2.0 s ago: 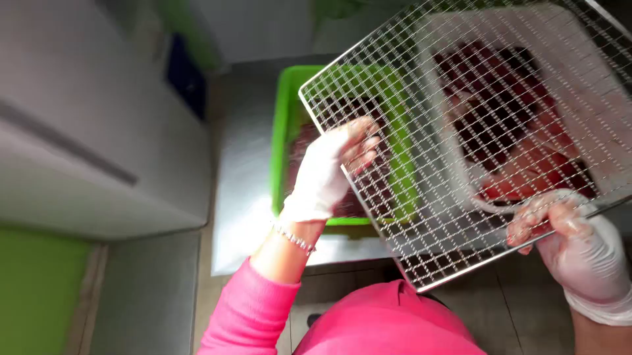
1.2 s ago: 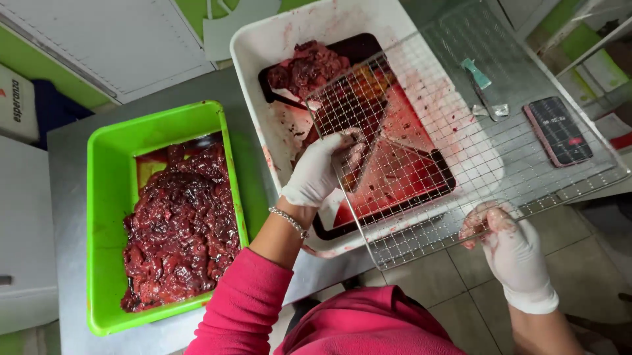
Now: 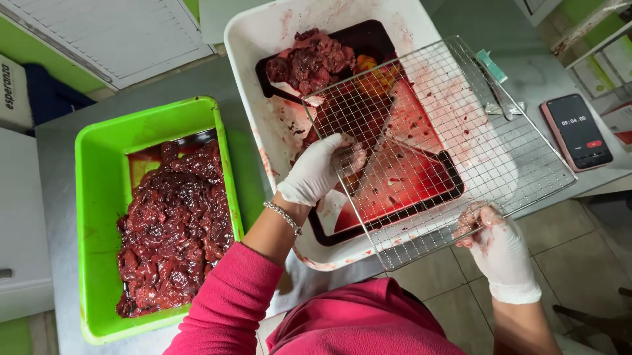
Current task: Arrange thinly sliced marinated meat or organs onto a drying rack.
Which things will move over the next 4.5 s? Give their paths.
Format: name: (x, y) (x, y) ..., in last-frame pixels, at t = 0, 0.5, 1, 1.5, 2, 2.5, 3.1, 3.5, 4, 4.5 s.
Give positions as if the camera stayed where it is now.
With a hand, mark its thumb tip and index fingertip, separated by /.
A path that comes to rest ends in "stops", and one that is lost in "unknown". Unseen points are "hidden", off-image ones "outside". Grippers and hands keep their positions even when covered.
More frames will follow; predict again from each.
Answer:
metal wire drying rack: (434, 153) (452, 149) (396, 170) (351, 201) (321, 208) (312, 201) stops
dark red meat strip: hidden hidden hidden hidden hidden hidden hidden (163, 196) (131, 224) (140, 237)
left hand: (344, 138)/(351, 140) (334, 126)/(341, 129) (240, 154)/(256, 147) (211, 157)/(230, 163) (207, 125)/(216, 127) (79, 192)/(102, 187) (163, 212)/(170, 187) (159, 199)/(163, 192) (109, 222)/(140, 217) (113, 241)/(139, 229)
right hand: (487, 211)/(473, 223) (498, 217)/(481, 222) (479, 223)/(463, 238) (421, 254)/(412, 272) (375, 267)/(364, 279) (372, 280)/(355, 289) (393, 305)/(386, 315) (403, 320)/(393, 328) (180, 253)/(188, 225) (143, 243)/(154, 237)

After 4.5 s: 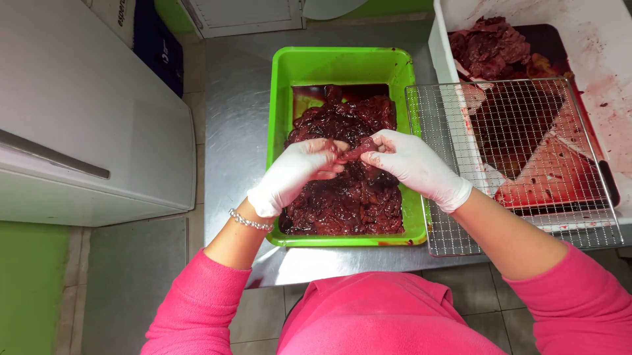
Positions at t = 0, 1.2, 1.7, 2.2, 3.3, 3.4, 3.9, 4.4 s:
dark red meat strip: (355, 153) (375, 154) (345, 150) (385, 141) (569, 99) (564, 85) (551, 85) (550, 86)
left hand: (331, 149)/(346, 147) (366, 158)/(366, 163) (357, 167)/(363, 148) (375, 143)/(378, 142) (550, 106)/(531, 105) (548, 93)/(532, 92) (528, 92)/(511, 85) (469, 69)/(456, 68)
right hand: (366, 158)/(365, 157) (365, 170)/(379, 152) (354, 157)/(351, 146) (398, 136)/(390, 132) (560, 112)/(560, 106) (554, 101)/(555, 95) (554, 91)/(558, 80) (584, 73)/(576, 67)

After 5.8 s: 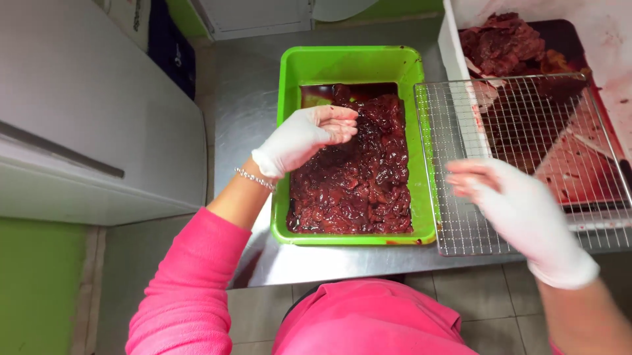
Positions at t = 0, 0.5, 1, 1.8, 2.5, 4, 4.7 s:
dark red meat strip: hidden hidden (349, 161) (374, 143) (407, 140) (514, 86) (514, 86)
left hand: (343, 135)/(353, 116) (350, 144)/(357, 133) (344, 165)/(351, 160) (369, 145)/(376, 141) (406, 142)/(418, 115) (412, 82)/(407, 70) (331, 136)/(338, 131)
right hand: (466, 181)/(455, 166) (386, 158)/(379, 134) (426, 161)/(414, 149) (389, 146)/(378, 136) (410, 146)/(401, 126) (547, 80)/(546, 72) (515, 143)/(506, 132)

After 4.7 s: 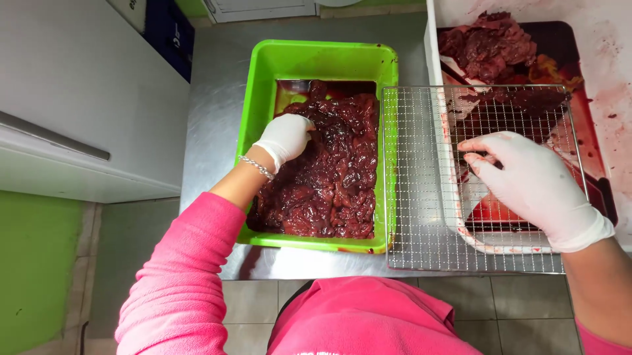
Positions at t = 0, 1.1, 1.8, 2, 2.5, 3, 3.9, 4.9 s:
dark red meat strip: (313, 133) (378, 152) (445, 99) (445, 96) (444, 92) stops
dark red meat strip: hidden hidden hidden hidden hidden hidden (327, 149) (339, 144)
left hand: (303, 135)/(312, 131) (372, 159)/(378, 160) (431, 104)/(424, 104) (428, 106)/(424, 100) (422, 92)/(408, 93) (341, 99)/(330, 97) (322, 136)/(335, 146) (342, 149)/(351, 159)
right hand: (472, 161)/(468, 148) (387, 157)/(385, 153) (463, 103)/(459, 96) (476, 94)/(471, 88) (470, 85)/(476, 76) (506, 77)/(507, 68) (383, 181)/(374, 157) (351, 148)/(341, 133)

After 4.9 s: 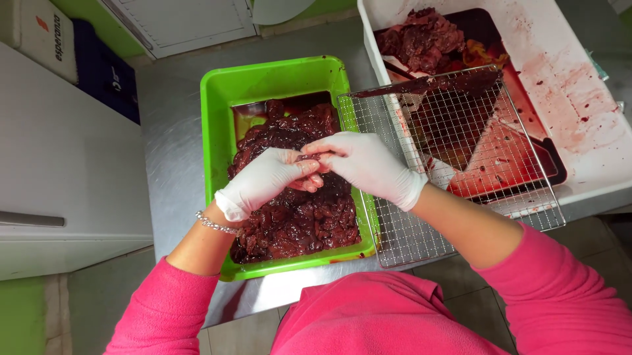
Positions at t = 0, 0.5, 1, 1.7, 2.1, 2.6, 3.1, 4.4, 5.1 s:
dark red meat strip: (310, 158) (354, 113) (383, 102) (397, 101) (388, 100) (395, 100) (387, 110) (390, 101) (390, 101)
left hand: (314, 162)/(325, 169) (342, 118)/(344, 124) (358, 94)/(355, 104) (384, 104)/(373, 97) (374, 93)/(372, 103) (388, 85)/(390, 94) (377, 100)/(370, 109) (276, 189)/(282, 178) (272, 218)/(280, 206)
right hand: (323, 159)/(310, 147) (379, 117)/(368, 107) (410, 103)/(405, 97) (419, 106)/(419, 102) (408, 104)/(408, 97) (417, 89)/(409, 91) (396, 102)/(388, 102) (439, 144)/(436, 130) (418, 194)/(412, 178)

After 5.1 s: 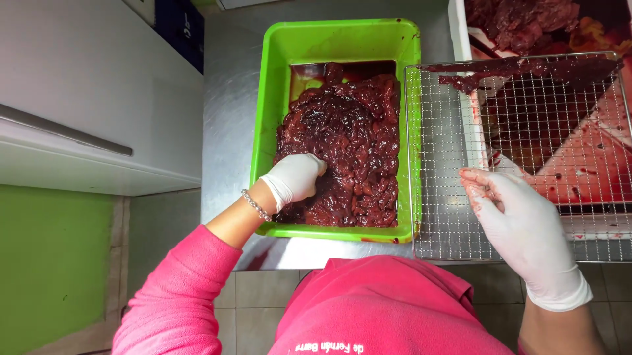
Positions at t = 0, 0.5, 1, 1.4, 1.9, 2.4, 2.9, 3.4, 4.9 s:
small dark red meat piece: hidden (323, 169) (379, 156) (402, 160) (458, 108) (427, 87) (419, 73) hidden hidden
small dark red meat piece: hidden hidden (375, 131) (368, 153) (335, 144) (322, 156) (341, 142) (374, 127) (515, 70)
left hand: (308, 185)/(319, 174) (326, 155)/(337, 153) (368, 136)/(389, 136) (378, 159)/(387, 153) (340, 144)/(352, 147) (326, 152)/(339, 153) (342, 127)/(358, 125) (353, 92)/(382, 102) (489, 76)/(496, 73)
right hand: (470, 190)/(467, 171) (455, 198)/(451, 178) (400, 161)/(392, 130) (406, 163)/(406, 155) (465, 104)/(457, 99) (425, 78)/(417, 73) (427, 81)/(424, 80) (416, 96)/(416, 83) (532, 83)/(532, 77)

